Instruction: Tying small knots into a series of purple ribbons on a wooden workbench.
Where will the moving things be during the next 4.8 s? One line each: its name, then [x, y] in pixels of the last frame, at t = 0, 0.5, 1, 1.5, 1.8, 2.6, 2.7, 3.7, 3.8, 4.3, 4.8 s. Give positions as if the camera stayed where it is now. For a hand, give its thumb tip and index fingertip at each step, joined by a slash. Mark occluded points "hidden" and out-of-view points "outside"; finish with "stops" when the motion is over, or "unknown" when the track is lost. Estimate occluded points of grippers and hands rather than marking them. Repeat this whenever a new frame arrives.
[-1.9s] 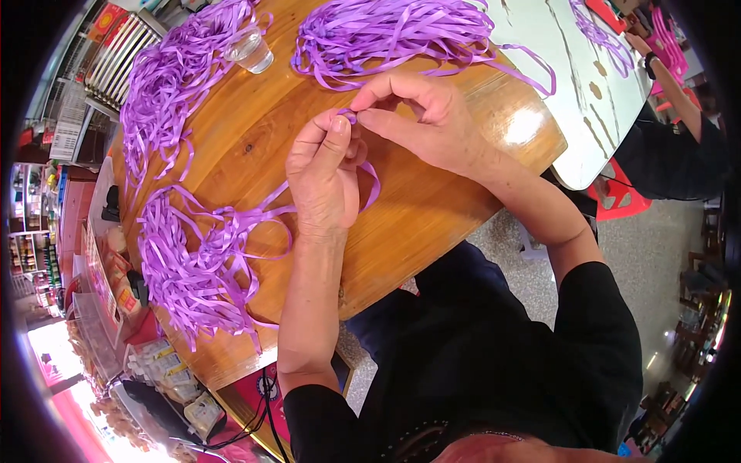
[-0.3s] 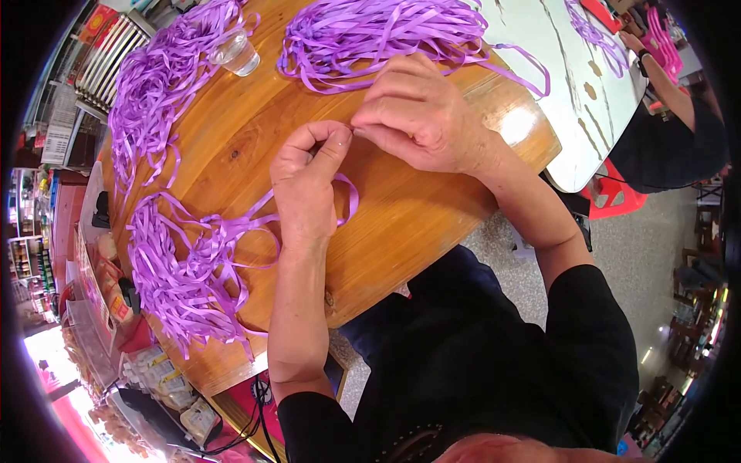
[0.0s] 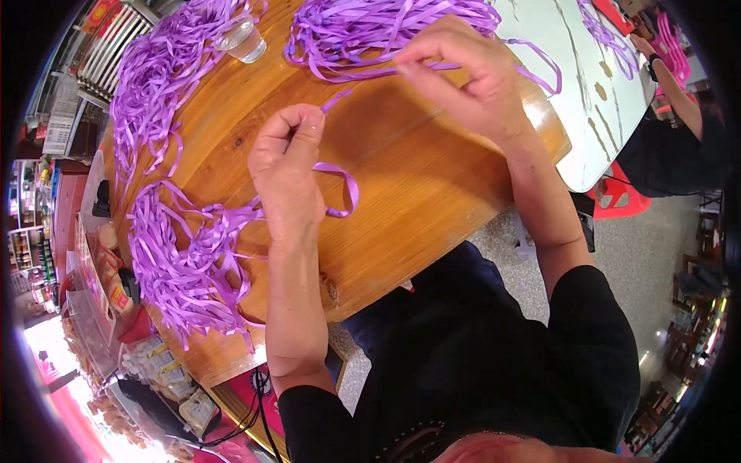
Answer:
purple ribbon with small clasps: [352, 191] [375, 185] [331, 145] [257, 189] [166, 250] [210, 260] [210, 250] [321, 162] [333, 168] [321, 168] [304, 192]
left hand: [322, 117]/[321, 112] [313, 123]/[315, 117] [104, 220]/[111, 208] [58, 336]/[55, 330] unknown
right hand: [409, 70]/[405, 63] [364, 133]/[348, 100] [381, 142]/[359, 141] [397, 122]/[383, 111] [394, 102]/[379, 93] [415, 100]/[416, 105] [428, 88]/[425, 92] [393, 128]/[377, 118] [367, 136]/[350, 129] [373, 130]/[354, 110] [362, 150]/[346, 142]

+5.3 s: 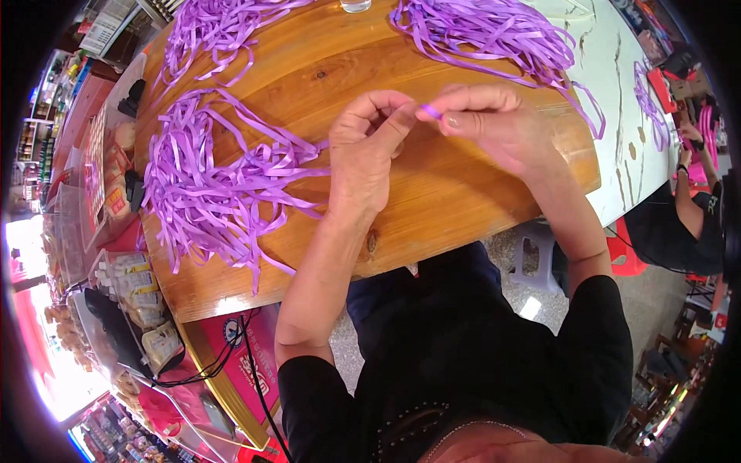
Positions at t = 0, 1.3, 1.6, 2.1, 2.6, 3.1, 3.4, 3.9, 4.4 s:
purple ribbon with small clasps: [426, 112] [422, 107] [414, 118] [377, 129] [396, 105] [397, 99] [398, 104] [396, 103] [410, 108]
left hand: [411, 112]/[409, 104] [418, 121]/[419, 114] [410, 125]/[413, 116] [404, 120]/[405, 112] [401, 108]/[395, 107] [395, 108]/[391, 102] [388, 113]/[386, 102] [389, 112]/[386, 101] [403, 120]/[402, 105]
right hand: [446, 129]/[427, 116] [430, 132]/[411, 103] [429, 128]/[409, 105] [429, 91]/[412, 94] [429, 103]/[429, 84] [413, 104]/[406, 98] [418, 99]/[406, 107] [417, 108]/[410, 96] [425, 107]/[423, 100]

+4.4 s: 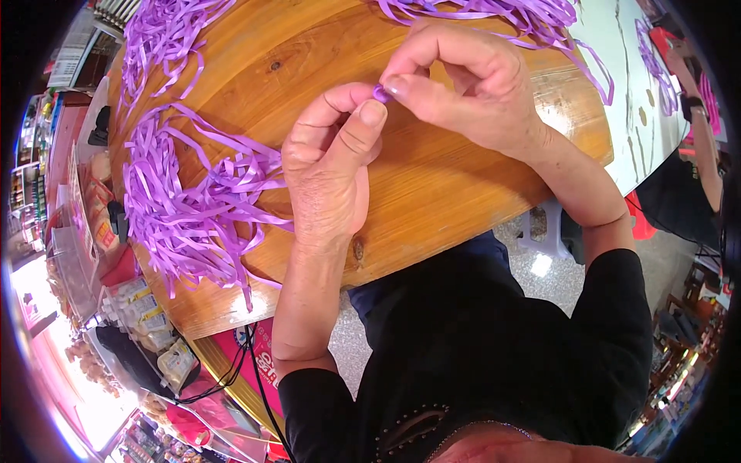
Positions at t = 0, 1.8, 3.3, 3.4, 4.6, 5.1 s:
purple ribbon with small clasps: [380, 94] [370, 93] [389, 117] [392, 114] [313, 186] [378, 227]
left hand: [373, 111]/[369, 91] [356, 107]/[347, 97] [345, 151]/[337, 137] [303, 185]/[298, 171] [182, 331]/[177, 313] [169, 269]/[188, 254]
right hand: [400, 90]/[395, 83] [427, 74]/[428, 61] [480, 82]/[476, 63] [544, 66]/[540, 45] [653, 23]/[642, 4] [606, 15]/outside

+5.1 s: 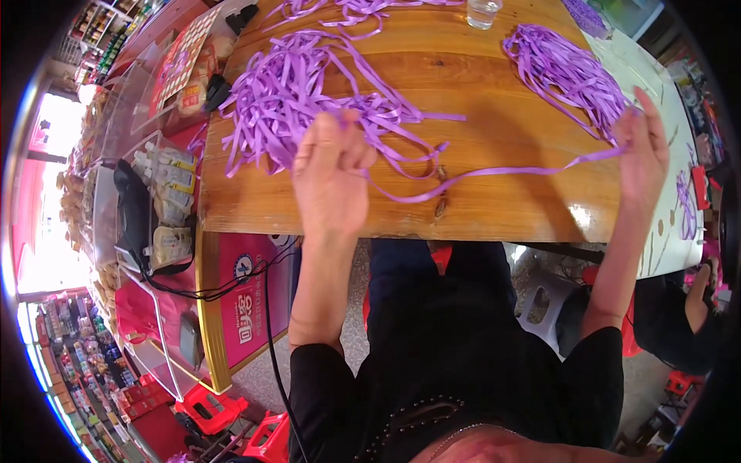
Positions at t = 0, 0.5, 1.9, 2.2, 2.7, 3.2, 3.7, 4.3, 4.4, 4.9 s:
purple ribbon with small clasps: [486, 172] [471, 175] [480, 158] [479, 159] [482, 159] [490, 163] [492, 166] [507, 156] [509, 156] [525, 153]
left hand: [314, 118]/[337, 120] [428, 137]/[431, 126] [474, 164]/[470, 161] [471, 169]/[467, 158] [476, 170]/[471, 153] [482, 171]/[477, 158] [487, 176]/[482, 162] [500, 182]/[500, 167] [497, 178]/[503, 165] [505, 159]/[508, 148]
right hand: [639, 115]/[637, 93] [513, 146]/[508, 121] [483, 172]/[485, 145] [488, 168]/[482, 132] [497, 168]/[500, 150] [500, 171]/[501, 152] [502, 177]/[504, 154] [516, 187]/[521, 161] [517, 185]/[522, 160] [527, 160]/[531, 139]

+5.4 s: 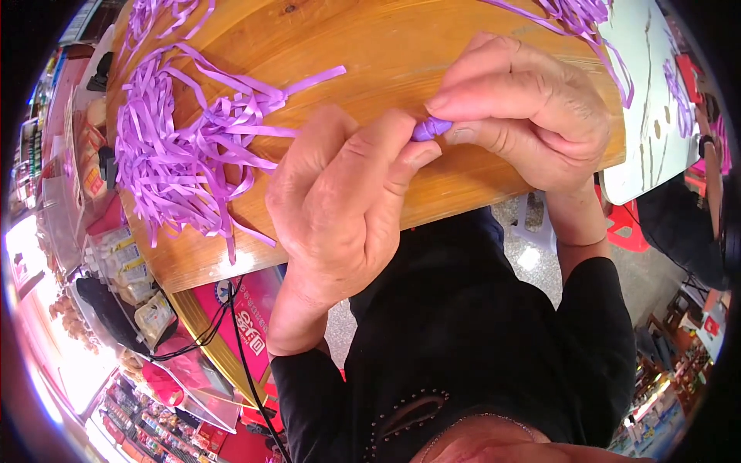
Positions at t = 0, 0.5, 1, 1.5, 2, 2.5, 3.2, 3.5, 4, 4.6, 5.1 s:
purple ribbon with small clasps: [431, 128] [414, 135] [413, 138] [430, 143] [449, 160] [422, 156] [422, 160] [428, 169] [439, 189] [418, 156] [425, 185]
left hand: [422, 146]/[400, 118] [413, 156]/[385, 121] [403, 151]/[383, 129] [431, 157]/[410, 134] [459, 173]/[439, 145] [423, 165]/[403, 140] [419, 173]/[402, 144] [423, 183]/[409, 156] [434, 198]/[423, 172] [415, 166]/[396, 146] [426, 192]/[412, 172]
right hand: [450, 140]/[442, 102] [440, 151]/[433, 107] [431, 146]/[431, 112] [441, 160]/[448, 125] [464, 171]/[460, 147] [441, 165]/[428, 134] [434, 166]/[435, 137] [441, 184]/[444, 152] [455, 195]/[458, 174] [433, 175]/[428, 125] [443, 203]/[432, 162]

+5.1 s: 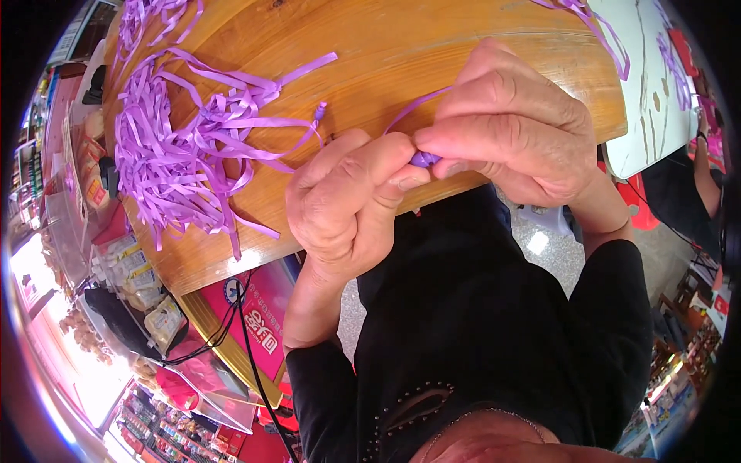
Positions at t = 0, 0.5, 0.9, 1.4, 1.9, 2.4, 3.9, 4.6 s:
purple ribbon with small clasps: [424, 157] [420, 157] [427, 135] [452, 157] [417, 111] [399, 97] [427, 228] [437, 237]
left hand: [426, 166]/[410, 145] [422, 168]/[409, 156] [424, 145]/[408, 136] [443, 173]/[429, 148] [412, 128]/[395, 117] [389, 120]/[381, 99] [411, 247]/[410, 233] [389, 205]/[398, 192]
right hand: [444, 175]/[428, 131] [446, 161]/[432, 129] [447, 162]/[444, 112] [468, 181]/[475, 142] [433, 130]/[442, 137] [442, 96]/[425, 103] [472, 231]/[481, 191] [425, 228]/[409, 211]

